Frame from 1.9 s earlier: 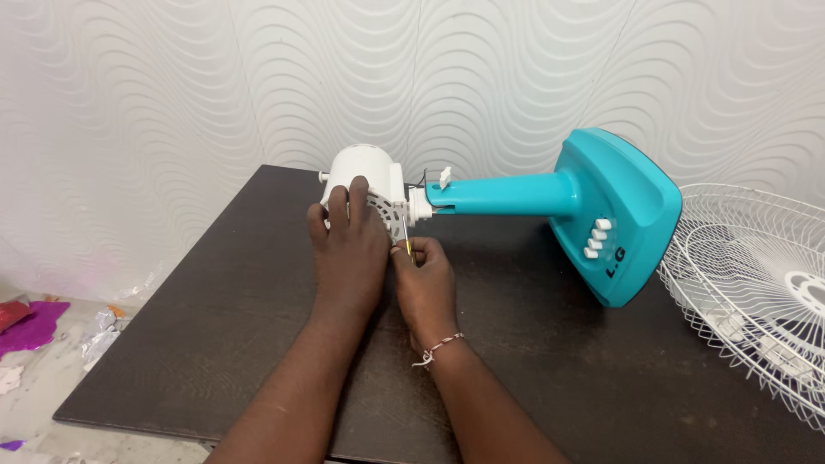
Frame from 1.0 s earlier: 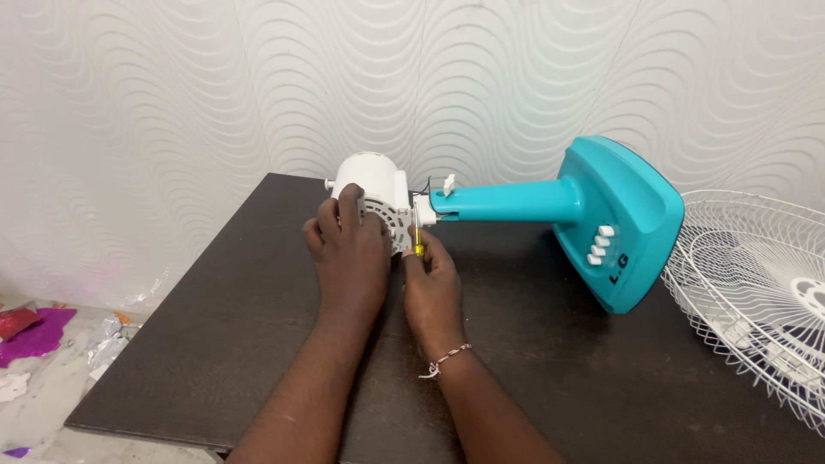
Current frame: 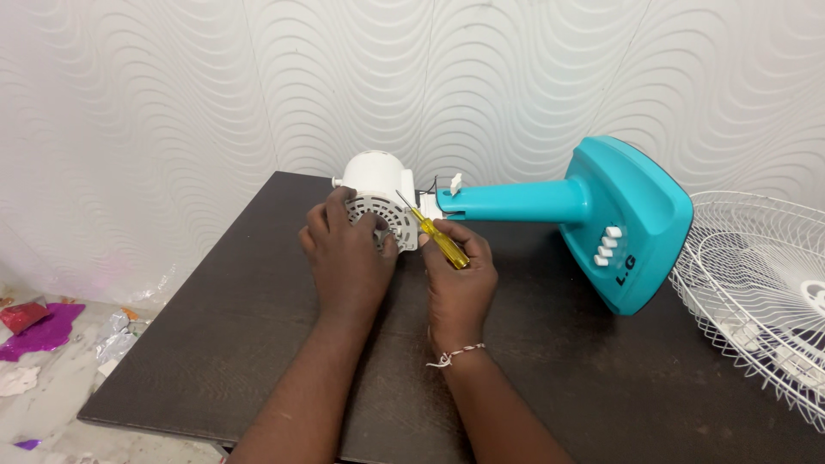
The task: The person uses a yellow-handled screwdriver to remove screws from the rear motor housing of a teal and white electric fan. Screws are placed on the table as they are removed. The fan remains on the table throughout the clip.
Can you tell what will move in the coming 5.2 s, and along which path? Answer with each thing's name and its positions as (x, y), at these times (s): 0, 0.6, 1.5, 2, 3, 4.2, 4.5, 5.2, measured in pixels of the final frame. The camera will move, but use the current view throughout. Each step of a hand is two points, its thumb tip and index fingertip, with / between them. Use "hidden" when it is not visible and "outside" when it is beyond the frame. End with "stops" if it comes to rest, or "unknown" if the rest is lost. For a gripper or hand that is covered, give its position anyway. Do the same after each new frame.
yellow-handled screwdriver: (433, 232) (435, 236) (421, 235) (430, 231) (444, 240) stops
right hand: (426, 240)/(438, 227) (453, 225)/(447, 224) (427, 234)/(426, 226) (444, 225)/(449, 212) (470, 229)/(467, 226) stops

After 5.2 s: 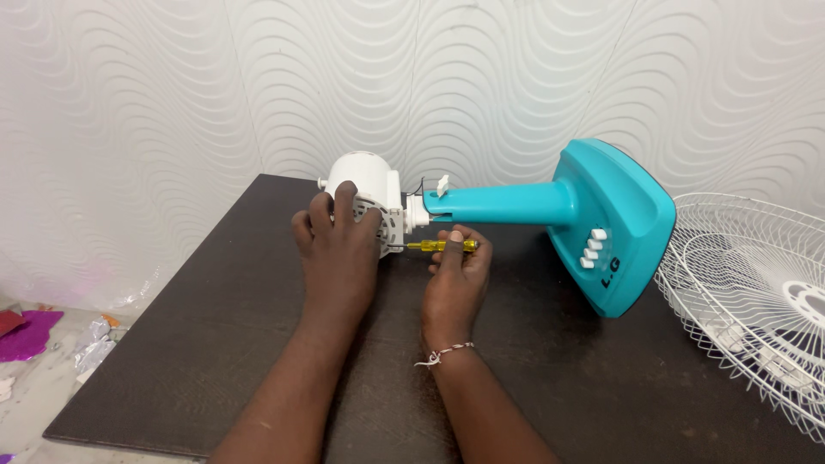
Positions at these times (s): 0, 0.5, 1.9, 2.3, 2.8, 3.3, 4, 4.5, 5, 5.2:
yellow-handled screwdriver: (431, 246) (431, 247) (429, 247) (430, 248) (430, 249) (429, 249) (425, 253) (425, 255) (418, 248) (404, 242)
small silver screw: hidden hidden hidden hidden hidden hidden (328, 326) (344, 320) stops
left hand: (365, 236)/(369, 225) (371, 240)/(368, 239) (370, 236)/(364, 238) (374, 233)/(364, 234) (378, 241)/(369, 228) (379, 240)/(367, 229) (319, 325)/(316, 309) (300, 285)/(292, 278) (348, 216)/(338, 184) (345, 239)/(341, 189)
right hand: (455, 232)/(452, 229) (455, 234)/(452, 230) (453, 235)/(450, 232) (454, 235)/(451, 230) (454, 234)/(451, 230) (452, 236)/(449, 232) (450, 238)/(448, 233) (451, 240)/(447, 239) (434, 254)/(426, 238) (414, 255)/(404, 236)

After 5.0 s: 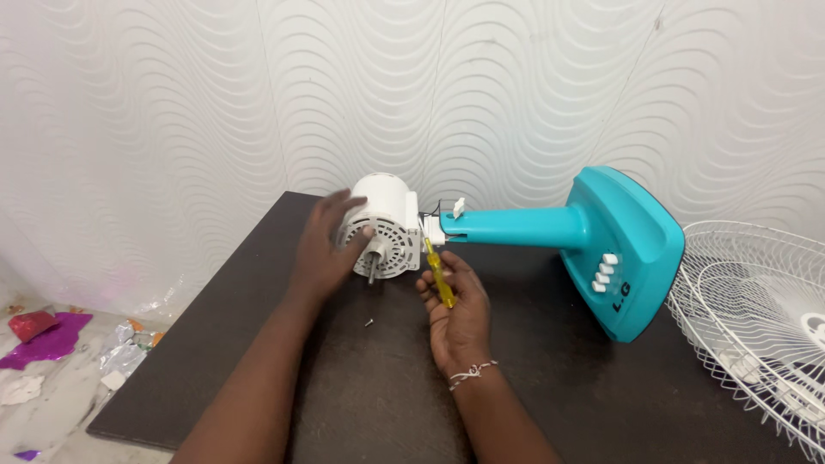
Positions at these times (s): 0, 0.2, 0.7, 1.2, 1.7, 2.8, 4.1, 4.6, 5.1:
yellow-handled screwdriver: (434, 263) (421, 257) (397, 265) (384, 260) (388, 258) (389, 261) (384, 246) (358, 260) (358, 243)
left hand: (371, 230)/(362, 200) (366, 252)/(365, 205) (375, 258)/(364, 197) (376, 259)/(360, 188) (375, 261)/(381, 202) (374, 260)/(377, 202) (375, 260)/(378, 206) (378, 264)/(377, 204) (381, 251)/(381, 204)
right hand: (449, 269)/(442, 254) (431, 270)/(422, 251) (407, 272)/(397, 265) (393, 266)/(380, 263) (393, 269)/(388, 259) (398, 255)/(386, 263) (375, 249)/(377, 226) (346, 288)/(334, 271) (352, 286)/(323, 269)

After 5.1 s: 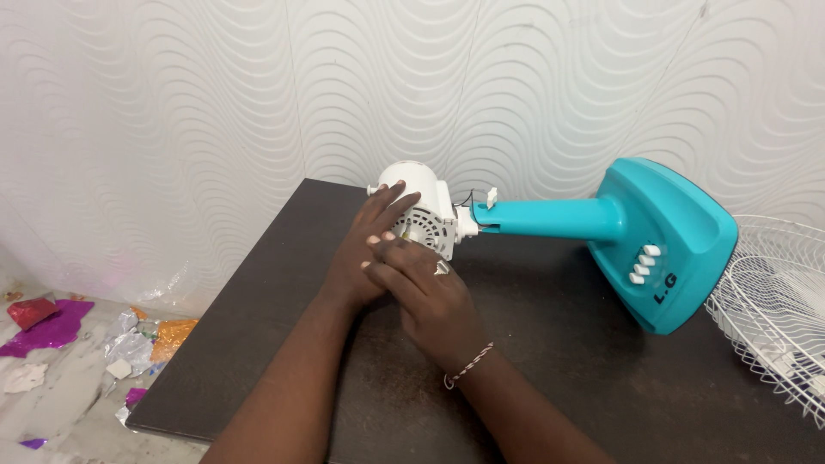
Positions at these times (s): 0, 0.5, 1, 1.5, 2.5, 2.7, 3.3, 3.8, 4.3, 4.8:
yellow-handled screwdriver: (405, 236) (402, 241) (412, 253) (409, 239) (406, 248) (412, 244) (401, 252) (406, 243) (403, 249) (410, 242)
left hand: (418, 243)/(418, 194) (417, 245)/(417, 193) (418, 262)/(415, 193) (411, 249)/(415, 195) (417, 262)/(414, 194) (415, 254)/(417, 191) (420, 260)/(414, 195) stops
right hand: (398, 280)/(372, 262) (409, 278)/(384, 262) (399, 289)/(406, 269) (410, 281)/(387, 257) (395, 285)/(392, 266) (411, 278)/(397, 263) (405, 289)/(380, 269) (406, 273)/(397, 253) (405, 288)/(386, 274) (401, 276)/(394, 256)

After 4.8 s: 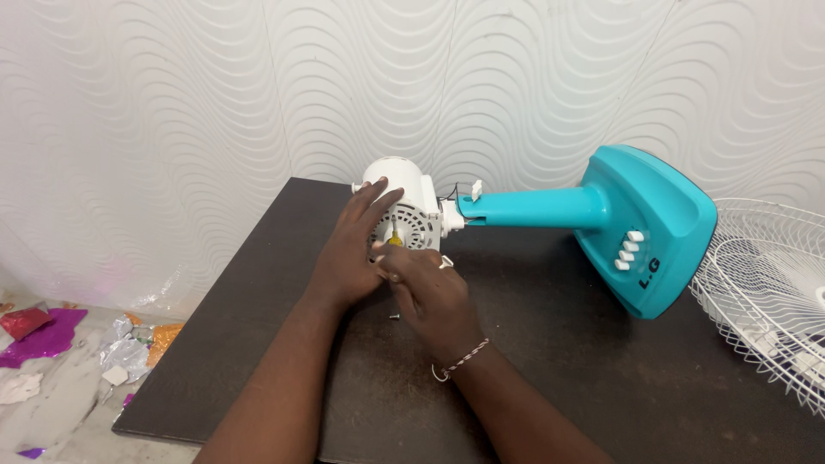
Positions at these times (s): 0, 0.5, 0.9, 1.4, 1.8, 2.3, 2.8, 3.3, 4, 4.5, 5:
yellow-handled screwdriver: (396, 240) (396, 235) (400, 243) (404, 250) (396, 240) (402, 253) (442, 231) (442, 231) (438, 230) (434, 227) (424, 228)
left hand: (406, 258)/(399, 192) (396, 253)/(402, 192) (402, 252)/(401, 192) (412, 255)/(400, 192) (396, 259)/(399, 194) (401, 251)/(400, 192) (401, 238)/(392, 222) (398, 230)/(388, 223) (398, 229)/(390, 220) (392, 230)/(381, 222) (387, 231)/(377, 222)
right hand: (388, 274)/(380, 254) (401, 278)/(385, 256) (406, 282)/(398, 282) (396, 272)/(393, 241) (399, 269)/(389, 245) (404, 267)/(399, 236) (446, 241)/(452, 218) (448, 241)/(452, 219) (444, 240)/(449, 219) (442, 240)/(445, 218) (434, 240)/(433, 221)

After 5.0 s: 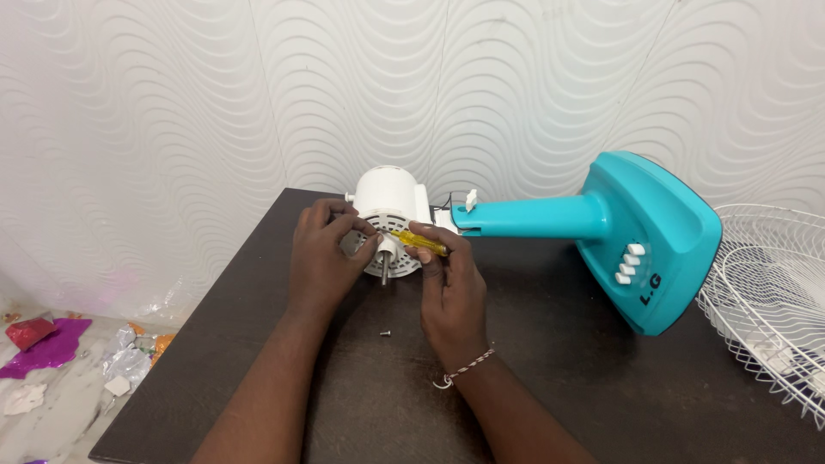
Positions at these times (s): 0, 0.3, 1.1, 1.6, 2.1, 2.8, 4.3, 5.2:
yellow-handled screwdriver: (412, 240) (416, 240) (413, 240) (411, 229) (394, 198) (412, 212) (425, 224) (424, 224)
right hand: (423, 252)/(422, 232) (422, 250)/(424, 231) (410, 247)/(420, 220) (413, 233)/(419, 202) (405, 192)/(395, 132) (414, 206)/(425, 168) (430, 227)/(444, 205) (430, 229)/(448, 201)

